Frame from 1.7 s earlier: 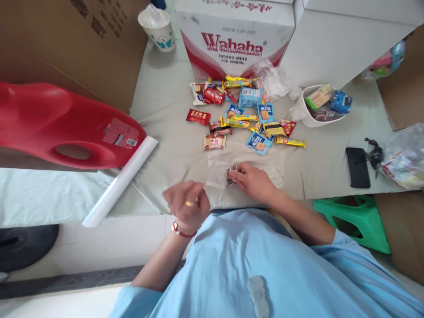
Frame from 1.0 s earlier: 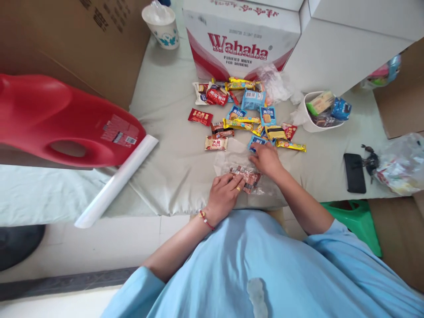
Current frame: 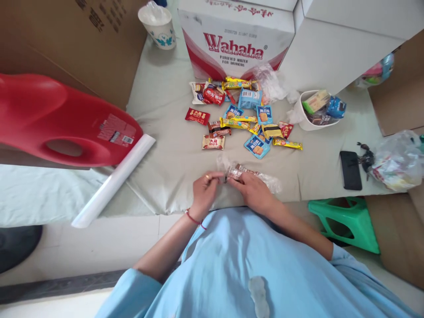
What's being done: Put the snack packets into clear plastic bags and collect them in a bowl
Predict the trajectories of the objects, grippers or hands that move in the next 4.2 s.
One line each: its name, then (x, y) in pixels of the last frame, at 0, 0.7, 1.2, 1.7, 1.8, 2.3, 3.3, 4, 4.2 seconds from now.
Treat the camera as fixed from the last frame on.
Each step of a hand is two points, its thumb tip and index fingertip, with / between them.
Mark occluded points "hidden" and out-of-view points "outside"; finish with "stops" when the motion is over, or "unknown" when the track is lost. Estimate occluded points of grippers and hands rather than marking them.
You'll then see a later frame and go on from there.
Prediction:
brown snack packets in clear plastic: (244, 173) (246, 171) (246, 170) (235, 167) (234, 165) (244, 162) hidden (316, 108) (321, 109)
left hand: (214, 177)/(223, 174) (237, 181)/(241, 181) (241, 188)/(245, 174) (239, 188)/(245, 178) (230, 190)/(239, 186) (216, 179)/(221, 175) (208, 182)/(207, 178) (209, 185)/(213, 180) (206, 186)/(212, 181)
right hand: (239, 187)/(227, 179) (242, 192)/(235, 191) (267, 176)/(270, 171) (235, 164)/(233, 167) (228, 170)/(231, 167) (242, 164)/(236, 156) unknown

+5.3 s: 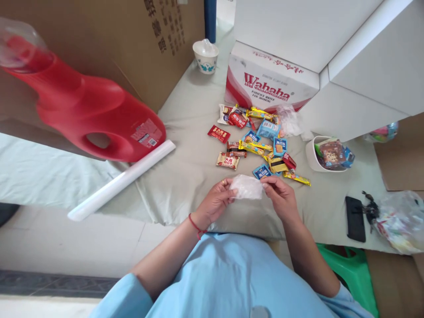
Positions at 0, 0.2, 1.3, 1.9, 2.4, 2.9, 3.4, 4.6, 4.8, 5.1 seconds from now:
clear plastic bag: (246, 187) (246, 188) (237, 202) (238, 203) (234, 208) (247, 210) (249, 209) (245, 208) stops
dark brown snack packet: (236, 150) (236, 150) (236, 150) (236, 150) (236, 150) (236, 150) (236, 150) (249, 142) (252, 141) (225, 138)
left hand: (240, 191)/(236, 185) (231, 186)/(226, 180) (231, 190)/(225, 196) (208, 181)/(202, 184) (196, 178)/(196, 177) (231, 210)/(237, 198) (224, 194)/(228, 181) (228, 195)/(232, 182) stops
right hand: (264, 184)/(261, 183) (265, 188)/(263, 187) (245, 201)/(247, 192) (276, 202)/(278, 200) (256, 205)/(253, 206) (266, 192)/(263, 199) (277, 156)/(273, 154) (240, 143)/(236, 134) (247, 145)/(248, 132) (226, 144)/(225, 128)

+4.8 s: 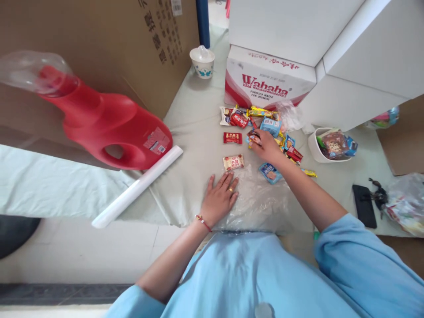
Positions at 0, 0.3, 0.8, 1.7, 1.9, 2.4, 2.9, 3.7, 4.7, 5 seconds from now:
clear plastic bag: (258, 201) (258, 201) (258, 201) (261, 207) (263, 197) (247, 191) (258, 188) (257, 191) (253, 196) (251, 198)
red snack packet: (232, 138) (228, 137) (245, 184) (252, 198) (252, 198) (249, 195) (256, 193) (258, 197) hidden hidden
dark brown snack packet: (254, 139) (228, 138) (247, 181) (253, 194) (253, 194) (250, 191) (255, 189) (257, 193) (247, 194) (248, 195)
left hand: (236, 193)/(239, 180) (236, 193)/(238, 180) (236, 192)/(238, 179) (221, 210)/(222, 213) (226, 184)/(223, 187) (214, 181)/(215, 175) (245, 196)/(253, 188) (245, 199)/(255, 189) (240, 188)/(240, 182) (229, 198)/(229, 194)
right hand: (251, 143)/(250, 131) (229, 144)/(227, 128) (249, 186)/(243, 169) (281, 221)/(278, 222) (281, 196)/(280, 199) (255, 192)/(248, 189) (256, 173)/(256, 162) (250, 180)/(252, 181) (250, 204)/(241, 200) (253, 205)/(240, 200)

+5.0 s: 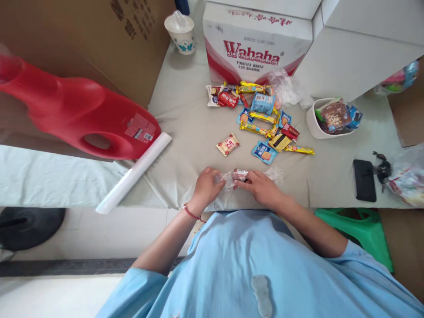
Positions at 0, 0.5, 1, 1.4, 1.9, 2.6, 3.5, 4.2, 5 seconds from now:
clear plastic bag: (238, 178) (247, 174) (249, 177) (234, 171) (248, 167) (316, 146) (328, 109) (323, 114) (358, 102)
white bowl: (330, 120) (330, 120) (330, 120) (330, 120) (330, 120) (330, 120) (330, 120) (330, 120) (343, 122)
left hand: (221, 181)/(221, 177) (250, 188)/(256, 177) (248, 190)/(255, 180) (237, 195)/(247, 188) (223, 181)/(225, 177) (250, 175)/(247, 174) (229, 186)/(233, 183) stops
right hand: (246, 186)/(233, 182) (260, 190)/(248, 187) (264, 178)/(263, 178) (234, 171)/(236, 171) (249, 169)/(244, 164) (323, 145)/(321, 141) (333, 100)/(329, 103) (316, 114)/(325, 104) (340, 137)/(338, 139)

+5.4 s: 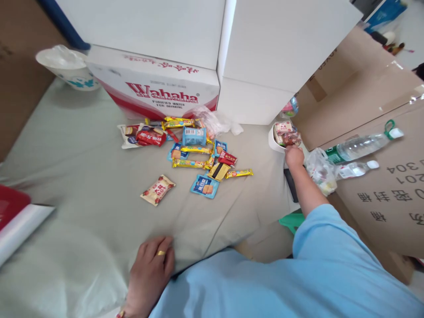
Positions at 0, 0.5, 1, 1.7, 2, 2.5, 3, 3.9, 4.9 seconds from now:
clear plastic bag: (209, 120) (209, 120) (209, 120) (209, 120) (209, 121) (223, 161) (174, 217) (176, 219) (174, 223)
white bowl: (282, 139) (283, 124) (283, 128) (267, 134) (271, 136) stops
right hand: (287, 150)/(286, 152) (285, 131)/(286, 132) (291, 139)/(290, 140) (265, 143)/(268, 144) (218, 132)/(219, 126) (228, 172)/(232, 176) (191, 214)/(197, 220) (194, 201)/(199, 198) (223, 195)/(225, 192)

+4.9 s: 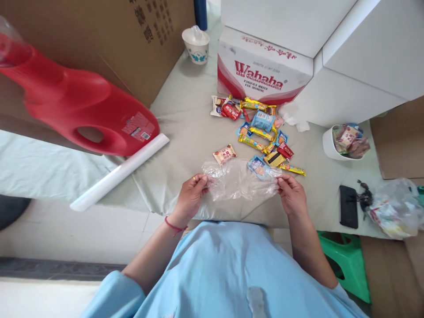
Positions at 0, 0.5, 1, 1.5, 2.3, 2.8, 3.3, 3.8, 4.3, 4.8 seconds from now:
clear plastic bag: (240, 181) (236, 186) (242, 188) (230, 192) (224, 193) (226, 197) (235, 200) (238, 198) (237, 193) (237, 193)
cream and red snack packet: (225, 155) (225, 155) (225, 155) (225, 155) (225, 155) (225, 155) (225, 155) (225, 155) (225, 155) (232, 148)
left hand: (210, 176)/(210, 180) (200, 183)/(199, 178) (213, 166)/(212, 170) (219, 176)/(220, 172) (202, 170)/(202, 177) (197, 187)/(194, 171) (210, 171)/(212, 178) (214, 183)/(216, 173) (217, 187)/(219, 172) (216, 187)/(219, 173)
right hand: (278, 178)/(278, 177) (275, 182)/(274, 179) (285, 184)/(279, 182) (248, 173)/(243, 171) (251, 205)/(243, 206) (253, 190)/(253, 184) (263, 187)/(261, 188) (262, 189)/(261, 192) (244, 144)/(237, 144) (239, 151)/(239, 153)

